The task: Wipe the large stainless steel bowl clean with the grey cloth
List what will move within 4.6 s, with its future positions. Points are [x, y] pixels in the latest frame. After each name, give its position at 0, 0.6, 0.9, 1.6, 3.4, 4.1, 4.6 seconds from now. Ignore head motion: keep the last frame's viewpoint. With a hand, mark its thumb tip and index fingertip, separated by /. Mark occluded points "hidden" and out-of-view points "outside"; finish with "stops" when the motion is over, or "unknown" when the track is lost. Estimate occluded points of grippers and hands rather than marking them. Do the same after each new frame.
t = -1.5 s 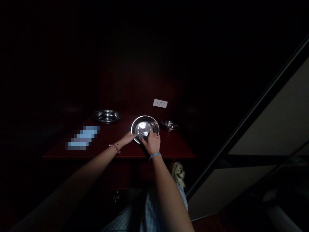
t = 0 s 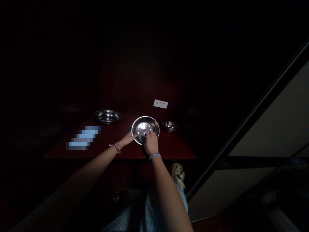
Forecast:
left hand: [140, 134]/[141, 129] [140, 133]/[141, 129] [140, 134]/[142, 129] [140, 133]/[141, 129] [140, 133]/[141, 129] [137, 133]/[138, 127] [136, 131]/[136, 123]
right hand: [148, 139]/[145, 133] [148, 141]/[144, 134] [146, 139]/[143, 136] [146, 140]/[142, 135] [148, 127]/[147, 137] [142, 143]/[144, 136] [138, 141]/[141, 137]

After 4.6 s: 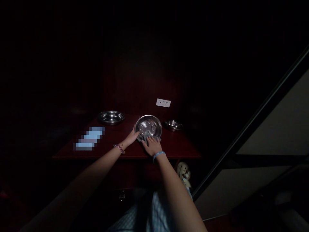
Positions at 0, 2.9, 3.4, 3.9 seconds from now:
large stainless steel bowl: [148, 129] [153, 142] stops
grey cloth: [147, 137] [156, 145] stops
small nested steel bowls: [173, 125] [176, 124] [159, 133] [158, 137]
left hand: [140, 131]/[140, 123] [147, 136]/[142, 131] [144, 129]/[144, 129] [146, 130]/[145, 129]
right hand: [142, 141]/[145, 137] [179, 128]/[178, 129] [168, 136]/[165, 138] [164, 138]/[166, 142]

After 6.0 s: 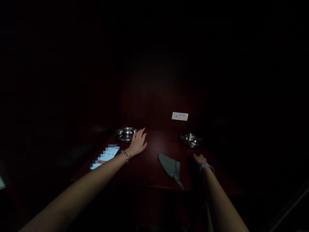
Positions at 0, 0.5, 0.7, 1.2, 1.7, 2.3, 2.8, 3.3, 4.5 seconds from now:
grey cloth: [170, 167] [170, 167] [170, 167] [170, 167] [170, 167] [170, 167] [170, 167] [169, 167] [175, 160]
large stainless steel bowl: [127, 133] [128, 134] [129, 134] [130, 134] [132, 127] [171, 142] [166, 141] [154, 141] [164, 147]
left hand: [147, 142]/[148, 135] [129, 140]/[130, 140] [130, 140]/[129, 141] [130, 140]/[127, 141] [135, 132]/[134, 132] [160, 157]/[164, 146] [161, 149]/[162, 146] [150, 149]/[150, 143] [155, 144]/[157, 145]
right hand: [191, 153]/[193, 153] [195, 152]/[191, 153] [190, 151]/[186, 150] [175, 160]/[174, 159] [171, 156]/[168, 155] [178, 146]/[175, 143] [174, 145]/[173, 141] [160, 171]/[160, 157] [159, 163]/[156, 157]

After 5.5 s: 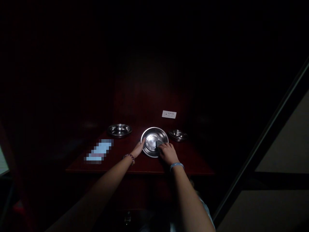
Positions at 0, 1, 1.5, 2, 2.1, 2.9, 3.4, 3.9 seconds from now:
grey cloth: [160, 145] [146, 150] [161, 147] [161, 141] [153, 143] [149, 151] stops
right hand: [160, 151]/[157, 146] [140, 159]/[144, 147] [155, 152]/[154, 149] [153, 147]/[154, 140] [146, 149]/[148, 141] [150, 150]/[148, 150] stops

